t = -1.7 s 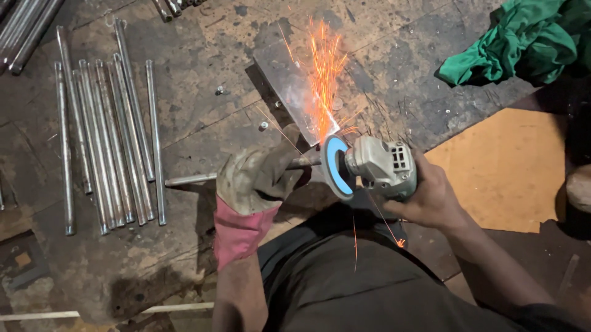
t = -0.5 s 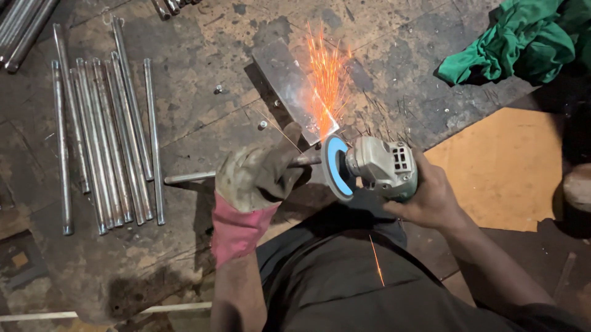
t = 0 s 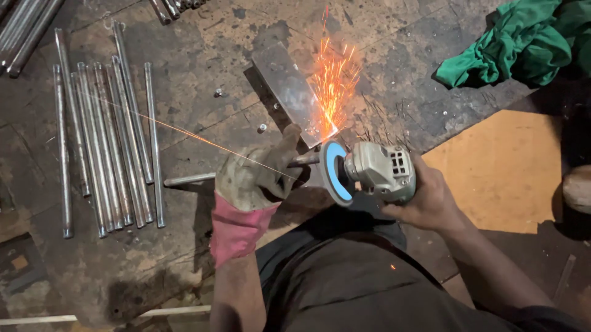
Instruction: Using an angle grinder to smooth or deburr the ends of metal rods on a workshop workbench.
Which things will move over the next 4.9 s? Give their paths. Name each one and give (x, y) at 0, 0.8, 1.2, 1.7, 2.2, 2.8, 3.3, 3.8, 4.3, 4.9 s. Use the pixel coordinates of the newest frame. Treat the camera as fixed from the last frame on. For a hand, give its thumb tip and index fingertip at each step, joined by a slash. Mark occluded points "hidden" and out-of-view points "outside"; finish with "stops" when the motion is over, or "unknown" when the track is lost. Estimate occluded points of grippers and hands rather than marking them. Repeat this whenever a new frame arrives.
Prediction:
green and grey angle grinder: (380, 172) (378, 165) (383, 161) (377, 168) (376, 173) (375, 157) (429, 142) (414, 121) (381, 112) (376, 116)
steel rod: (243, 171) (243, 168) (244, 170) (241, 171) (241, 167) (241, 165) (238, 159) (248, 170) (249, 170) (245, 156)
left hand: (289, 170)/(279, 146) (290, 166)/(283, 144) (281, 190)/(260, 158) (290, 169)/(287, 143) (279, 185)/(269, 149) (233, 158)/(257, 156) (251, 149)/(249, 139) (275, 154)/(267, 146) (272, 167)/(271, 159) (269, 166)/(264, 144)
right hand: (381, 204)/(393, 158) (376, 202)/(390, 151) (382, 193)/(396, 149) (378, 202)/(392, 152) (382, 205)/(395, 157) (374, 193)/(387, 142) (414, 178)/(435, 139) (422, 155)/(442, 108) (394, 148)/(414, 102) (391, 151)/(414, 110)

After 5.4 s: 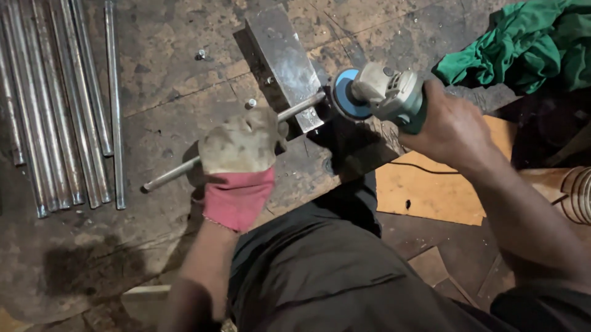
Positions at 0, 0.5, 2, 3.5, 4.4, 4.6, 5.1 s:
green and grey angle grinder: (393, 97) (377, 87) (418, 102) (403, 81) (418, 85) (425, 82) (411, 76)
steel rod: (235, 142) (234, 142) (251, 121) (246, 117) (254, 119) (256, 123) (253, 112)
left hand: (267, 132)/(257, 124) (263, 148)/(255, 142) (285, 113)/(282, 84) (301, 52)/(278, 3) (296, 44)/(319, 24) (280, 68)/(296, 33) (274, 47)/(294, 16)
right hand: (403, 138)/(430, 95) (391, 130)/(414, 81) (422, 142)/(450, 104) (415, 123)/(442, 75) (426, 127)/(457, 85) (434, 125)/(465, 81) (423, 120)/(453, 73)

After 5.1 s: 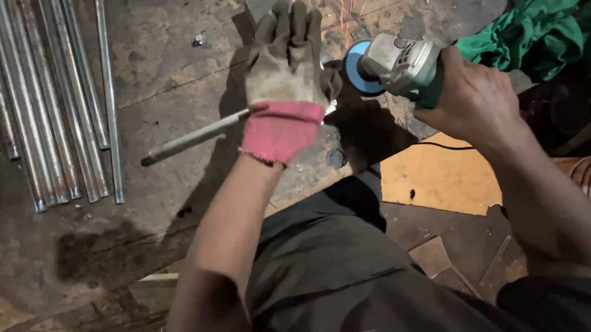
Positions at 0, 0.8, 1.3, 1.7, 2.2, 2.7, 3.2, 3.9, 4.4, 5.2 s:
green and grey angle grinder: (408, 70) (400, 74) (406, 82) (432, 72) (424, 72) (416, 72) (409, 79) (479, 96) (451, 101) (455, 100)
steel rod: (246, 113) (239, 104) (248, 101) (258, 122) (262, 117) (253, 113) (266, 103) (275, 110) (275, 110) (269, 105)
left hand: (264, 45)/(284, 10) (272, 41)/(277, 17) (295, 34)/(294, 11) (319, 64)/(320, 29) (281, 79)/(298, 36) (342, 60)/(333, 3) (316, 47)/outside (362, 157)/(354, 115) (424, 178)/(395, 157) (271, 120)/(259, 110)
right hand: (422, 115)/(452, 66) (416, 116)/(444, 67) (417, 122)/(443, 81) (438, 117)/(472, 71) (432, 120)/(466, 62) (425, 115)/(458, 69) (423, 122)/(454, 78) (445, 118)/(465, 89) (438, 127)/(423, 106) (444, 143)/(453, 103)

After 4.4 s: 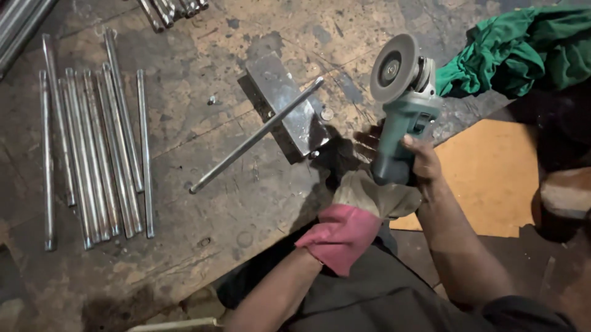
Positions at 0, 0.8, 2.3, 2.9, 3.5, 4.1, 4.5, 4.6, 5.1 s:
green and grey angle grinder: (406, 113) (413, 112) (370, 107) (353, 107) (348, 109) (362, 108) (360, 91) (354, 94) (351, 99)
steel rod: (257, 136) (251, 132) (227, 165) (231, 172) (224, 157) (220, 149) (226, 163) (225, 164) (220, 162)
left hand: (391, 181)/(363, 166) (249, 142)/(241, 136) (217, 167)/(215, 161) (206, 174)/(205, 167) (206, 175)/(205, 168) (207, 179)/(206, 168) (211, 184)/(211, 173) (212, 185)/(212, 174) (208, 182)/(211, 171)
right hand: (398, 135)/(386, 120) (409, 150)/(414, 115) (384, 144)/(393, 102) (369, 137)/(374, 103) (359, 140)/(366, 102) (378, 140)/(387, 107) (376, 125)/(387, 91) (374, 126)/(382, 93) (368, 131)/(373, 100)

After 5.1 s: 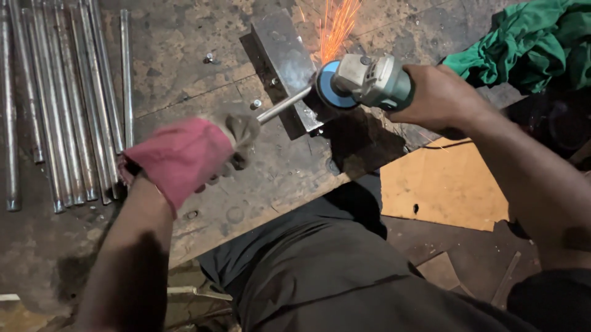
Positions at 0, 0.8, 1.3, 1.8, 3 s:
green and grey angle grinder: (379, 83) (385, 89) (405, 78) (387, 81) (422, 116)
steel rod: (226, 136) (226, 129) (257, 136) (244, 141) (239, 129)
left hand: (213, 156)/(217, 145) (203, 154)/(209, 146) (201, 157)/(208, 149) (200, 155)/(207, 146) (231, 119)/(240, 103)
right hand: (393, 118)/(401, 86) (395, 124)/(408, 89) (408, 119)/(427, 83) (396, 119)/(409, 83) (412, 141)/(407, 119)

